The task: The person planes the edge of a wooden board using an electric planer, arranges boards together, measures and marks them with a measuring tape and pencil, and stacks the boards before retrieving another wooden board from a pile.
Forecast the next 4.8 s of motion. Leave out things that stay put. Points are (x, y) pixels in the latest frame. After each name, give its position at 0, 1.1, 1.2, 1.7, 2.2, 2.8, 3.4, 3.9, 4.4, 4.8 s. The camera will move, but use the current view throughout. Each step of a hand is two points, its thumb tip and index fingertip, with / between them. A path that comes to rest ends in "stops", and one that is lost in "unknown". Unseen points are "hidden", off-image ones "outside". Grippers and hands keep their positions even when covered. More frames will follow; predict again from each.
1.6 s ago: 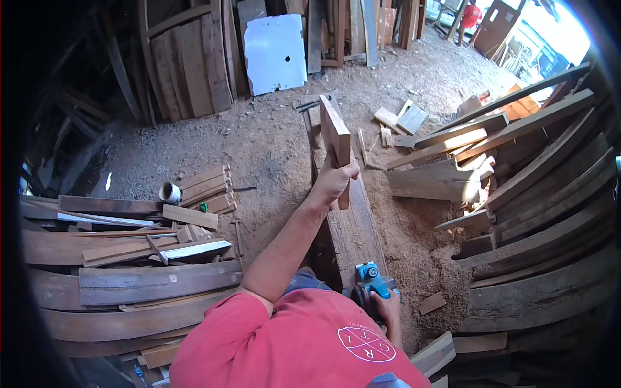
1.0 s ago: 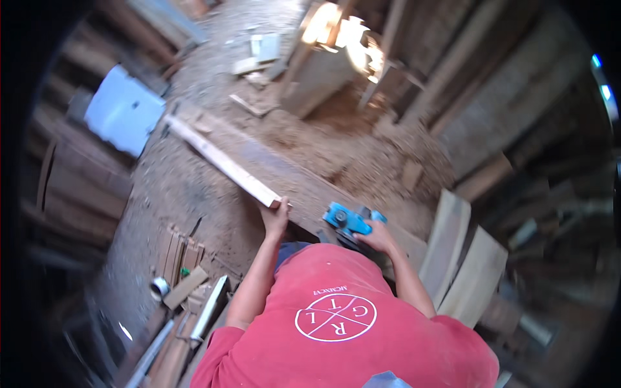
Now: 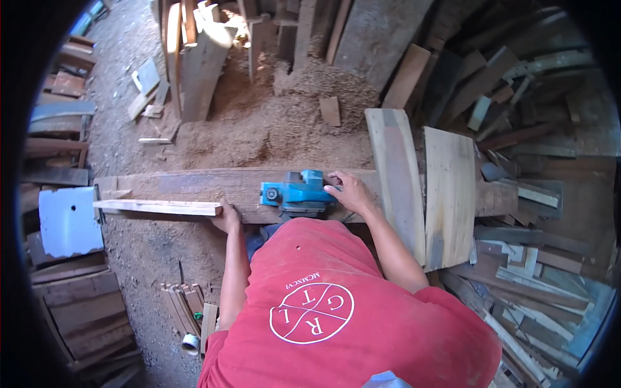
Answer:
dark-stained brown wooden board: hidden (446, 185) (446, 185) (446, 185) (446, 185) (432, 169) (412, 193) (168, 177) (157, 188) (150, 210)
weathered grey wooden board: (398, 184) (415, 163) (420, 159) (410, 186) (423, 185) stops
left hand: (224, 199)/(217, 205) (215, 198)/(192, 208) (214, 197)/(193, 206) (213, 198)/(194, 210) (213, 199)/(193, 208) (219, 195)/(187, 212) (225, 188)/(192, 207) (243, 195)/(206, 214) stops
right hand: (328, 188)/(333, 177) (408, 209)/(424, 197) (417, 204)/(429, 199) (421, 212)/(427, 212) (383, 211)/(397, 209) (392, 213)/(403, 210) (414, 183)/(400, 182) (259, 156)/(260, 129) (232, 175)/(234, 148) (219, 184)/(219, 158)

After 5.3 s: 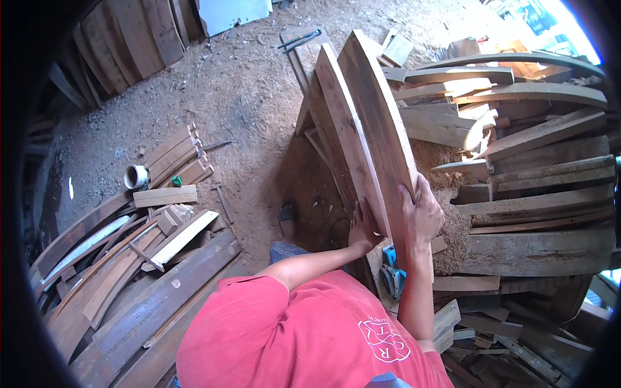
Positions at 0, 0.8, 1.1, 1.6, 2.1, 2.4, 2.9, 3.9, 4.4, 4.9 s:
pinkish knotted wooden board: (349, 145) (350, 151) (347, 143) (334, 137) (350, 144) (348, 153) (362, 138) (371, 139) (393, 123) (378, 143)
dark-stained brown wooden board: (383, 136) (370, 118) (365, 112) (350, 107) (354, 146) (362, 151) (400, 122) (406, 130) (400, 33) (416, 129)
left hand: (384, 235)/(360, 198) (340, 192)/(328, 167) (318, 89)/(313, 76) (314, 38)/(317, 37) (301, 30)/(314, 37) (320, 27)/(312, 16) (325, 13)/(336, 9) (328, 14)/(337, 12) (330, 21)/(342, 21) (337, 27)/(348, 23)

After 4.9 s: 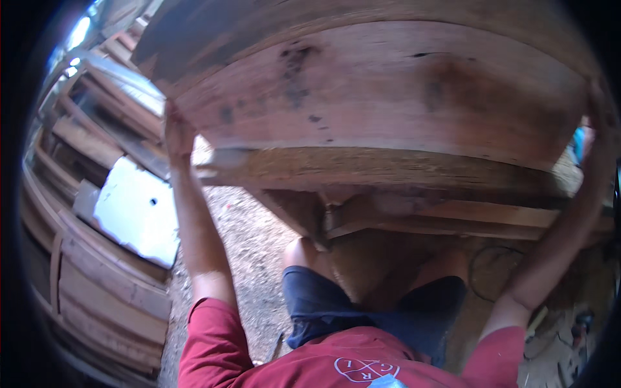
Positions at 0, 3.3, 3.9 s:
pinkish knotted wooden board: (374, 92) (294, 101) (374, 97)
dark-stained brown wooden board: (359, 12) (267, 23) (351, 13)

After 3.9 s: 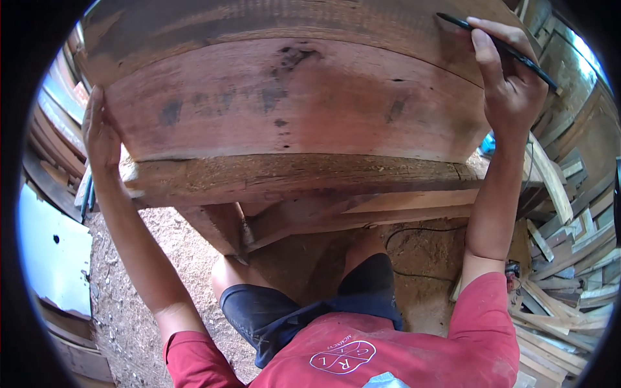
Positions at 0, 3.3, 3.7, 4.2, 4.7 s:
pinkish knotted wooden board: (306, 102) (363, 107) (334, 94) (317, 205) (309, 146)
dark-stained brown wooden board: (306, 19) (327, 24) (313, 17) (355, 110) (556, 85)
left hand: (93, 95)/(103, 82) (78, 111)/(86, 98) (84, 112)/(96, 97) (85, 166)/(96, 154) (238, 133)/(239, 117)
right hand: (475, 35)/(469, 24) (500, 103)/(518, 88) (515, 112)/(528, 98) outside (597, 131)/(599, 134)

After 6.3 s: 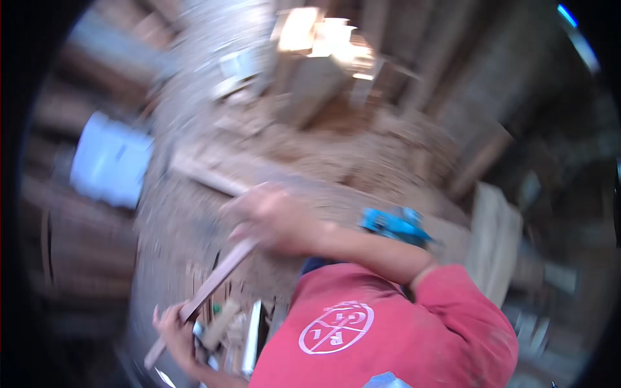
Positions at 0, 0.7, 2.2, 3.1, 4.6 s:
pinkish knotted wooden board: (206, 291) (531, 259) (516, 259) (519, 268) (519, 268)
weathered grey wooden board: (482, 238) (482, 238) (482, 238) (518, 256) (241, 265)
left hand: (194, 314)/(185, 306) (496, 228)/(517, 224) (453, 244)/(456, 235) (420, 264)/(426, 252) (268, 257)/(292, 231)
right hand: (239, 237)/(232, 208) (517, 266)/(521, 271) (508, 266)/(517, 268) (474, 252)/(477, 250) (352, 310)/(347, 290)

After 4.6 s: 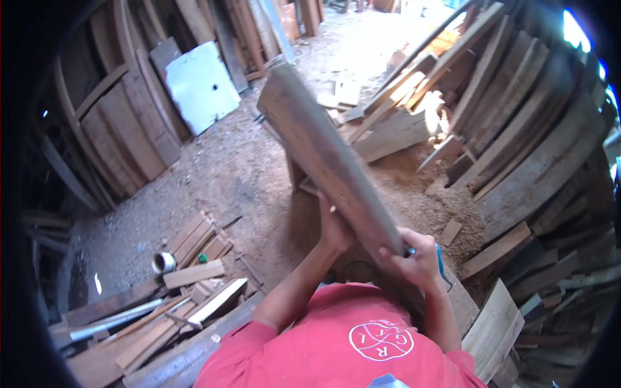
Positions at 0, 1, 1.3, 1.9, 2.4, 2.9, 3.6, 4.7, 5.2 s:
dark-stained brown wooden board: (323, 168) (323, 168) (323, 168) (311, 162) (426, 198) (468, 327) (509, 312) hidden hidden
weathered grey wooden board: (330, 160) (264, 224) (278, 230) (270, 268) (268, 272) (278, 257) (343, 196) (333, 141) (334, 150)
left hand: (329, 192)/(356, 188) (233, 173)/(258, 194) (255, 239)/(281, 223) (254, 246)/(256, 244) (257, 250)/(258, 250) (275, 236)/(277, 238) (314, 168)/(316, 181) (304, 231)/(302, 239) (393, 218)/(353, 179)
right hand: (382, 252)/(388, 231) (360, 238)/(376, 215) (338, 239)/(349, 231) (333, 195)/(346, 176) (450, 243)/(455, 238) (467, 360)/(468, 359) (404, 289)/(410, 254) (360, 156)/(366, 153) (366, 164)/(371, 159)

